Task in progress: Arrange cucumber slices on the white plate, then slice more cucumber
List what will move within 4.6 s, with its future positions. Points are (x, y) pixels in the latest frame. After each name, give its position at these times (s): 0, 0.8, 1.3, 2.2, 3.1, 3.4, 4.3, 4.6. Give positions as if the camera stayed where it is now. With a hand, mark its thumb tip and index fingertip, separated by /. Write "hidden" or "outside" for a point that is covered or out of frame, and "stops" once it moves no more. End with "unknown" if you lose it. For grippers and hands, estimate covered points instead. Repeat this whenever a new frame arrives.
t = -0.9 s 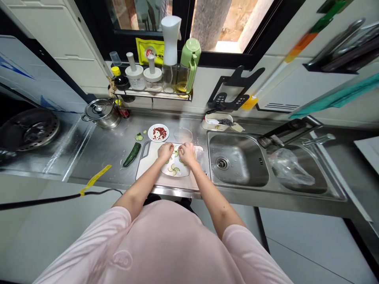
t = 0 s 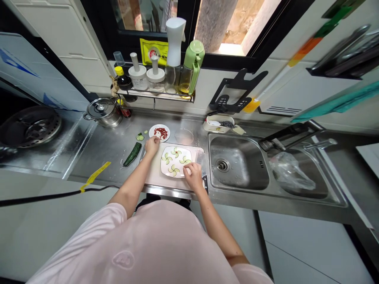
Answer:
small red chili piece: hidden hidden hidden (165, 133) (180, 151) (182, 153) (185, 161) (185, 161)
left hand: (159, 140)/(159, 140) (161, 137)/(160, 135) (161, 135)/(161, 135) (166, 131)/(167, 133) (180, 155)/(180, 148) (181, 157)/(182, 150) (177, 163)/(181, 161) (179, 163)/(183, 161)
right hand: (185, 168)/(184, 168) (189, 169)/(187, 169) (189, 169)/(187, 169) (186, 166)/(184, 167) (184, 155)/(182, 153) (184, 156)/(183, 156) (189, 160)/(188, 161) (188, 161)/(187, 161)

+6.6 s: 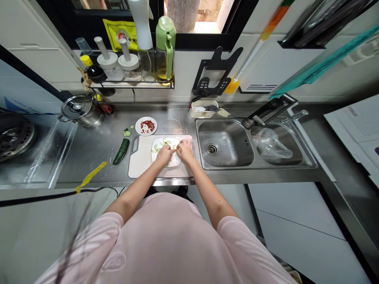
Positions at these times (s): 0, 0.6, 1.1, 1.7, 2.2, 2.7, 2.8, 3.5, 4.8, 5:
left hand: (171, 153)/(176, 151) (172, 153)/(176, 151) (172, 153)/(176, 150) (164, 154)/(167, 152) (146, 140)/(147, 137) (140, 129)/(140, 127) (140, 128)/(140, 126) (141, 126)/(142, 127) (157, 135)/(156, 132) (159, 138)/(158, 135)
right hand: (178, 149)/(177, 149) (178, 149)/(178, 149) (177, 148)/(177, 148) (177, 157)/(176, 157) (178, 159)/(177, 159) (178, 157)/(177, 157) (178, 156)/(177, 157) (180, 155)/(179, 155) (166, 147)/(166, 147) (164, 140)/(163, 141)

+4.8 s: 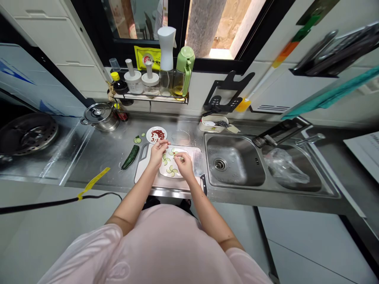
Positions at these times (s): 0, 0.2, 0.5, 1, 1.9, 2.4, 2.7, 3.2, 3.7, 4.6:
small red chili piece: (168, 144) (171, 147) (172, 148) (173, 151) (172, 155) (176, 165) (172, 171) stops
left hand: (168, 144)/(167, 141) (170, 148)/(170, 145) (171, 150)/(172, 148) (172, 153)/(173, 148) (171, 155)/(172, 156) (167, 161)/(166, 160) (168, 167)/(168, 165) (170, 169)/(170, 168) stops
right hand: (176, 157)/(175, 157) (174, 151)/(173, 151) (174, 151)/(173, 152) (176, 152)/(175, 155) (174, 156)/(174, 157) (177, 165)/(176, 167) (175, 170)/(174, 172) stops

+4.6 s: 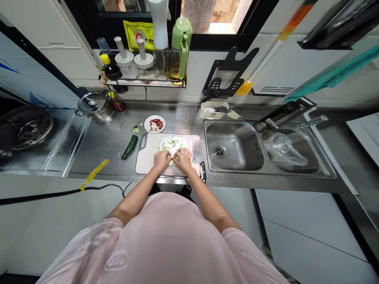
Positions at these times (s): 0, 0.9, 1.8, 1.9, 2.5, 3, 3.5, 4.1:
left hand: (171, 158)/(170, 156) (169, 158)/(169, 157) (170, 158)/(170, 157) (170, 158)/(170, 157) (170, 158)/(170, 157) (169, 156)/(169, 155) (161, 142)/(161, 141) (152, 131)/(153, 130)

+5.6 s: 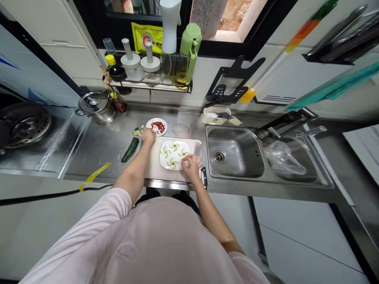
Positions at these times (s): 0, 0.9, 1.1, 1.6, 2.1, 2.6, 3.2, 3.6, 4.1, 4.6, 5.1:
small red chili piece: hidden hidden hidden (164, 139) (171, 145) (171, 146) (168, 149) (166, 151) stops
left hand: (153, 131)/(153, 132) (154, 131)/(154, 132) (155, 130)/(155, 131) (165, 139)/(162, 136) (171, 147)/(170, 143) (169, 148)/(170, 144) (163, 146)/(164, 143) (161, 149)/(160, 146) (164, 151)/(160, 144) stops
right hand: (183, 162)/(183, 161) (184, 161)/(183, 160) (183, 160)/(182, 160) (179, 155)/(178, 155) (175, 147)/(173, 146) (172, 149)/(171, 149) (170, 149)/(169, 150) (168, 151)/(168, 152) stops

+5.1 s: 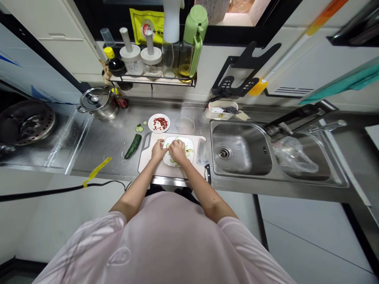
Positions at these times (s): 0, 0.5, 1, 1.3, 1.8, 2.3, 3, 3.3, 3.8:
right hand: (170, 149)/(170, 149) (170, 148)/(171, 148) (171, 148)/(171, 148) (171, 148)/(171, 148) (171, 148)/(171, 148) (171, 148)/(171, 148) (183, 148)/(183, 148) (195, 158)/(196, 153) (190, 161)/(192, 157)

